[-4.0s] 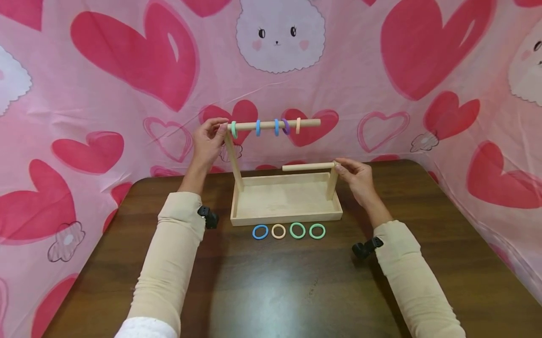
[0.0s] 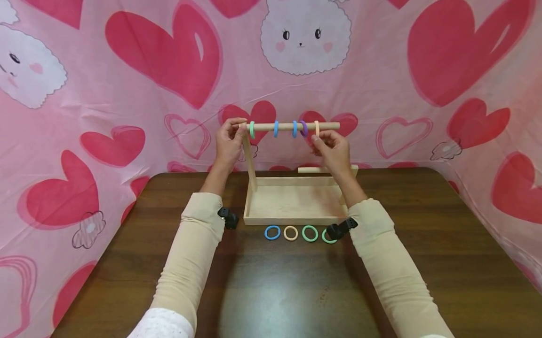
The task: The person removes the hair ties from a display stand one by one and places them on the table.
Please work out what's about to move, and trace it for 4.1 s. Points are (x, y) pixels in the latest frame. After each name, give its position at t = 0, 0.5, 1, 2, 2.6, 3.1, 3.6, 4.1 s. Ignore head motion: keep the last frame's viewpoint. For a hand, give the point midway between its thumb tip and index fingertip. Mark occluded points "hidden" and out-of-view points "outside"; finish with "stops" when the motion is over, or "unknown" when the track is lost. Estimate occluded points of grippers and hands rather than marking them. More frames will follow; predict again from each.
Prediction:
peach hair tie: (318, 129) (319, 128) (321, 126) (327, 127) (331, 126) (334, 126) (338, 126) (341, 125)
right hand: (315, 136) (318, 132) (320, 130) (328, 128) (331, 129) (335, 128) (338, 127) (341, 128)

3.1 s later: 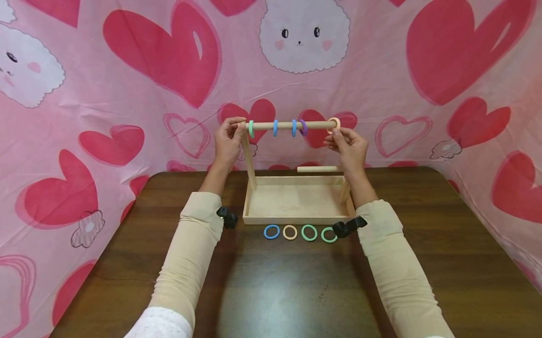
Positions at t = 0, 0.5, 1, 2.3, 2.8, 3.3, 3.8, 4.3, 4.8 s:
peach hair tie: (334, 125) (337, 125) (341, 124) (356, 128) (362, 131) (366, 137) (367, 143) (368, 151) (366, 160)
right hand: (335, 127) (337, 126) (340, 126) (358, 130) (365, 133) (370, 140) (372, 146) (373, 154) (372, 164)

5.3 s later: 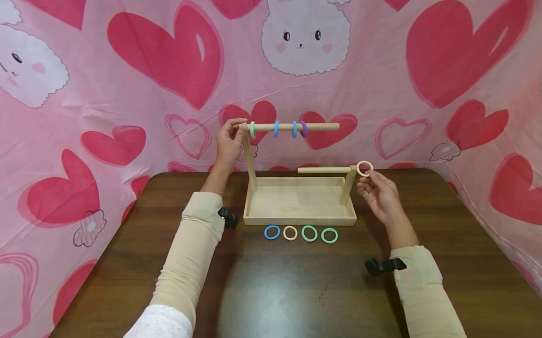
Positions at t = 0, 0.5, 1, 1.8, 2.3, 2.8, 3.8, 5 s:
peach hair tie: (364, 168) (365, 176) (361, 188) (356, 208) (355, 222) (351, 229) (349, 232) (349, 232)
right hand: (371, 173) (373, 181) (369, 192) (363, 212) (362, 225) (358, 232) (358, 232) (355, 208)

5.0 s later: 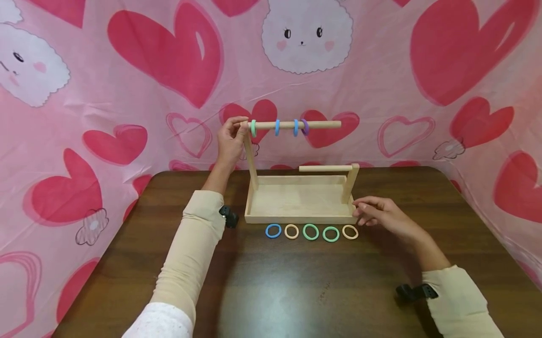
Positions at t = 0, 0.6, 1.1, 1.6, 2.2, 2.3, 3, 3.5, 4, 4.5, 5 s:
right hand: (357, 207) (338, 177) (326, 154) (321, 146) (312, 140) (311, 137) (306, 131) stops

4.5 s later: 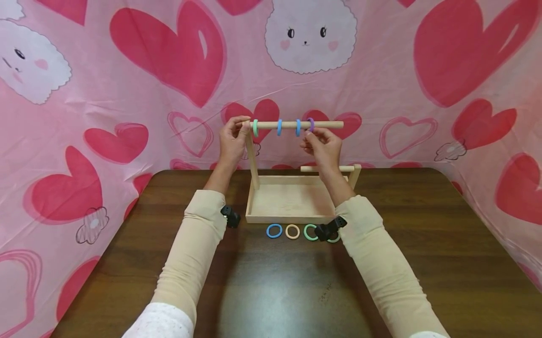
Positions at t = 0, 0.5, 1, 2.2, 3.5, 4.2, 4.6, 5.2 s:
purple hair tie: (311, 125) (313, 125) (315, 125) (321, 124) (329, 124) (333, 125) stops
right hand: (308, 129) (309, 129) (311, 128) (317, 128) (325, 128) (329, 128) (330, 129) (333, 129)

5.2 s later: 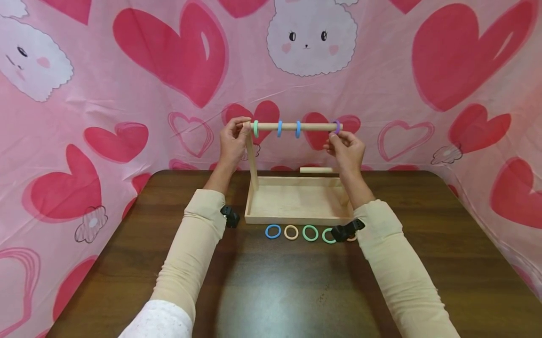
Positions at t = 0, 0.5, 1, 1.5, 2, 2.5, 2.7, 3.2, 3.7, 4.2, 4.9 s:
purple hair tie: (337, 128) (339, 128) (342, 127) (345, 127) (349, 130) (350, 130) (350, 130) (352, 131) (355, 135) (357, 141) (357, 149)
right hand: (333, 131) (335, 132) (338, 131) (341, 131) (346, 132) (349, 131) (350, 132) (353, 134) (357, 138) (359, 143) (360, 152)

